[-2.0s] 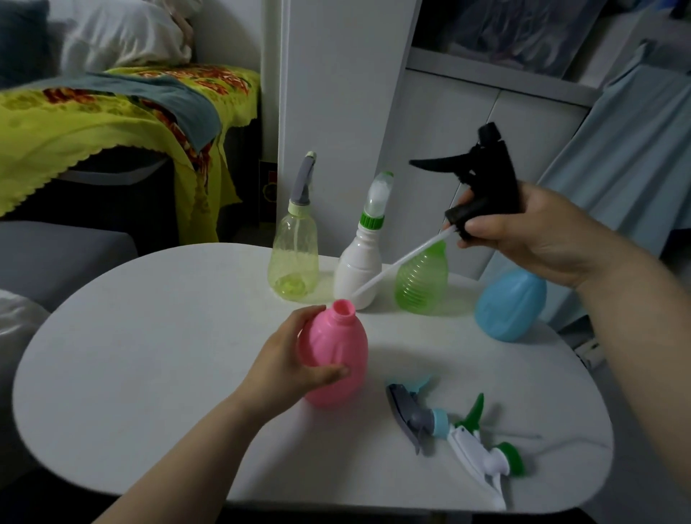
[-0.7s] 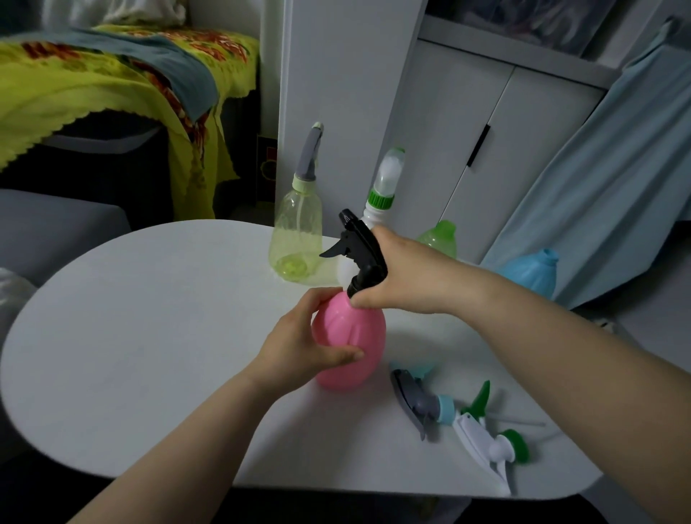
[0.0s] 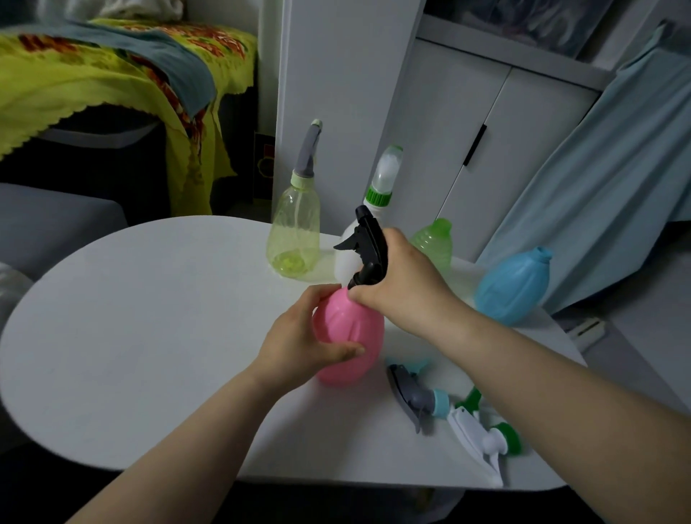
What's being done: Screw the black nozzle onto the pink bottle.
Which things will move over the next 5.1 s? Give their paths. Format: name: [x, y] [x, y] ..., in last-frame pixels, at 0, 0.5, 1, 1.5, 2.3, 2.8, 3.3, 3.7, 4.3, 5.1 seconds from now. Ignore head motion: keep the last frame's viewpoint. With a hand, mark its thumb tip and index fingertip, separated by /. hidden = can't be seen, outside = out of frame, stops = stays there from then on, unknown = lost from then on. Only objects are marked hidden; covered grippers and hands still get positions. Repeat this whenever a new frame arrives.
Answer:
pink bottle: [349, 336] [347, 341] [360, 340] [358, 342] [352, 326] [347, 325] [352, 323] stops
black spray nozzle: [368, 245] [358, 256] [375, 249] [378, 259] [398, 257] [370, 264] [367, 246] [370, 242] stops
left hand: [365, 350]/[341, 284] [359, 344]/[360, 280] [383, 345]/[366, 283] [365, 359]/[360, 290] [366, 345]/[360, 280] [360, 340]/[357, 278] [364, 341]/[359, 278] [366, 343]/[358, 276] [358, 338]/[352, 277] [362, 330]/[353, 268]
right hand: [343, 287]/[356, 243] [361, 303]/[362, 277] [348, 291]/[373, 286] [371, 304]/[364, 265] [348, 286]/[366, 270] [349, 290]/[373, 272] [349, 280]/[366, 252] [350, 286]/[375, 263] [351, 282]/[357, 259] [352, 278]/[361, 254]

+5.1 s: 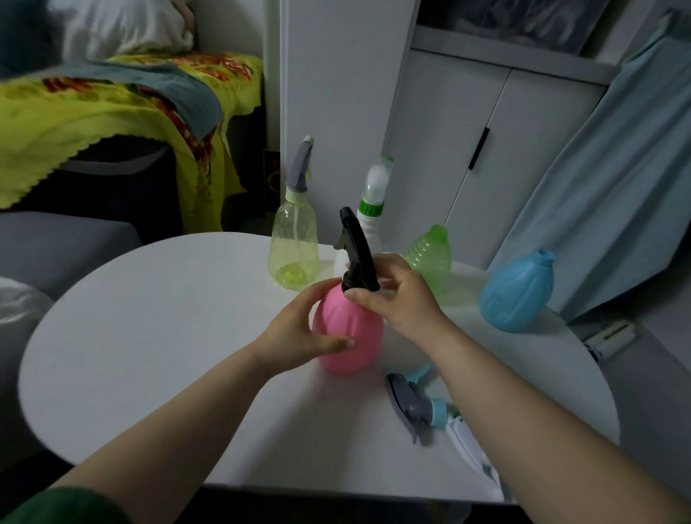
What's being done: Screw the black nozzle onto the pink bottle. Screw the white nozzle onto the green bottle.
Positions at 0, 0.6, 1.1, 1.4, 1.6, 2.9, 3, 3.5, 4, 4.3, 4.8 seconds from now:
pink bottle: [350, 328] [259, 300] [226, 250] stops
black spray nozzle: [356, 251] [247, 222] [212, 178] stops
ribbed green bottle: [429, 260] [429, 260] [429, 260] [429, 260] [429, 260] [429, 260] [429, 260] [429, 260] [429, 260] [430, 266] [410, 302]
white spray nozzle with green trigger: [468, 446] [468, 446] [468, 446] [468, 446] [468, 446] [480, 436] [491, 421] [591, 297] [672, 242] [688, 230] [680, 215]
left hand: [354, 339]/[345, 277] [255, 265]/[247, 240] [222, 216]/[212, 196] [211, 242]/[186, 217] [233, 288]/[220, 261] [337, 366]/[336, 344] [338, 365]/[337, 343] [354, 350]/[357, 333] [437, 263]/[420, 222] [451, 253]/[424, 222] [429, 287]/[420, 263]
right hand: [340, 288]/[347, 264] [320, 300]/[317, 281] [312, 340]/[307, 313] [314, 344]/[309, 316] [345, 336]/[337, 309] [482, 455]/[474, 410] [496, 440]/[487, 406] [556, 319]/[581, 303] [625, 256]/[623, 251] [634, 249]/[636, 241] [616, 238]/[627, 225]

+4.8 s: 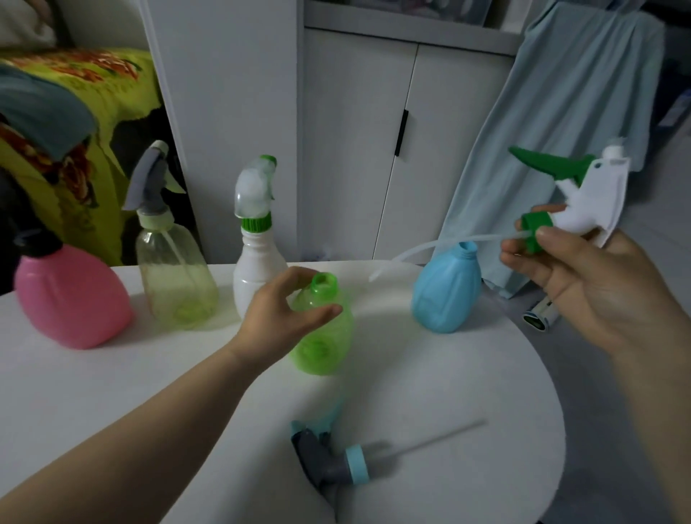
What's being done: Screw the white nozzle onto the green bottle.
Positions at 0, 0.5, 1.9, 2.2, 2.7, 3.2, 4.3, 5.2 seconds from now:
ribbed green bottle: [322, 328] [288, 359] stops
white spray nozzle with green trigger: [592, 197] [439, 166] [265, 278] [267, 277] [270, 278] [267, 281] [272, 280] [274, 281]
left hand: [339, 308]/[324, 280] [294, 370]/[283, 306] [293, 371]/[265, 322] [293, 371]/[268, 319] [293, 371]/[268, 318] [293, 371]/[268, 319] [293, 374]/[267, 322] [301, 373]/[274, 318]
right hand: [528, 227]/[537, 212] [390, 224]/[398, 199] [258, 335]/[276, 298] [269, 331]/[273, 311] [276, 331]/[271, 302] [271, 336]/[268, 290] [283, 340]/[266, 309] [283, 330]/[273, 305]

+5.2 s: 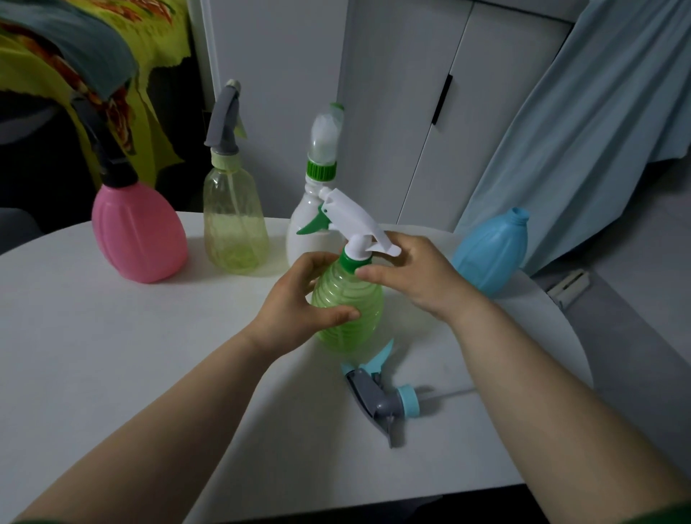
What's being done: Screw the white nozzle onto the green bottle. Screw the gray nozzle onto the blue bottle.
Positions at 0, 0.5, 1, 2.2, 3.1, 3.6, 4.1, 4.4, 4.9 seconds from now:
ribbed green bottle: [348, 305] [357, 301] [399, 240] [404, 228] stops
white spray nozzle with green trigger: [354, 223] [366, 213] [419, 168] stops
blue bottle: [491, 253] [491, 253] [491, 253] [491, 253] [506, 255] [504, 255] [509, 268] [481, 300] [371, 340]
gray spray nozzle with blue trigger: [375, 397] [375, 397] [375, 397] [374, 395] outside outside outside outside [648, 135]
left hand: [362, 315]/[342, 262] [348, 307]/[335, 257] [335, 329]/[332, 295] [325, 338]/[323, 306] [497, 278]/[477, 234] [518, 265]/[491, 215] [535, 236]/[528, 224] [509, 265]/[511, 255] [398, 306]/[393, 288]
right hand: [351, 273]/[348, 247] [358, 265]/[362, 232] [404, 204]/[411, 191] [394, 390]/[382, 368] [650, 271]/[678, 259] outside outside outside [554, 199]/[578, 169]

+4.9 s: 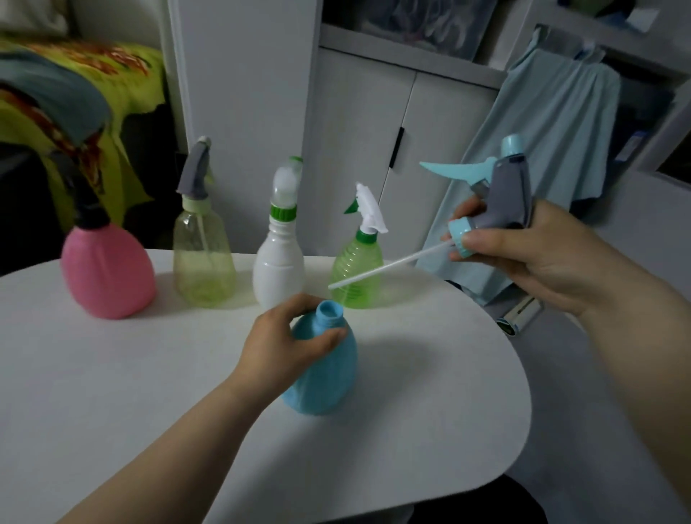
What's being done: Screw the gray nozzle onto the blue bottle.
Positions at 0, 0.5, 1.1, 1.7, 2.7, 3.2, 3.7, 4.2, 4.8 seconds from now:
blue bottle: [322, 362] [306, 365] [306, 363] [308, 366] [304, 365] [310, 367] [309, 371] [313, 371] [309, 375]
gray spray nozzle with blue trigger: [504, 192] [454, 166] [331, 269] [324, 271] [324, 278] [321, 269] [318, 272] [328, 288] [332, 278]
left hand: [345, 330]/[338, 314] [336, 358]/[315, 314] [337, 355]/[311, 317] [338, 359]/[312, 314] [335, 358]/[311, 320] [340, 358]/[311, 314] [332, 367]/[309, 314] [337, 369]/[318, 312] [334, 372]/[319, 324]
right hand: [454, 237]/[465, 216] [421, 229]/[418, 204] [315, 317]/[309, 295] [314, 325]/[315, 301] [319, 321]/[309, 302] [302, 320]/[317, 300] [304, 321]/[314, 300] [314, 330]/[320, 313] [319, 317]/[319, 302]

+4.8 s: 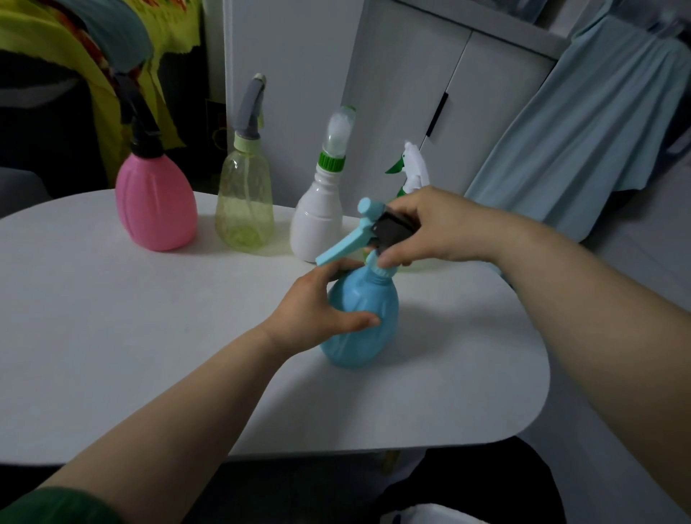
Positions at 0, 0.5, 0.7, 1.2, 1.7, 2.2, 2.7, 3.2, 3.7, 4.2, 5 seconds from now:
blue bottle: [361, 316] [362, 314] [363, 314] [368, 315] [382, 316] [383, 316] [383, 315] [382, 315] [375, 307] stops
gray spray nozzle with blue trigger: [388, 229] [378, 223] [382, 224] [392, 226] [400, 229] [411, 232] [410, 234] [418, 238] [417, 237] [391, 240] [396, 225]
left hand: [376, 320]/[369, 272] [380, 318]/[365, 270] [381, 318]/[362, 265] [384, 315]/[366, 259] [396, 321]/[376, 260] [395, 323]/[383, 259] [393, 325]/[384, 263] [388, 325]/[382, 263] [381, 317]/[377, 257] [377, 314]/[379, 259] [375, 314]/[377, 256]
right hand: [372, 264]/[379, 248] [366, 271]/[381, 255] [362, 268]/[375, 258] [374, 274]/[392, 269] [385, 274]/[402, 270] [386, 271]/[398, 267] [390, 279]/[406, 256] [387, 272]/[397, 258] [377, 265]/[386, 246] [367, 263]/[381, 238] [380, 262]/[385, 238]

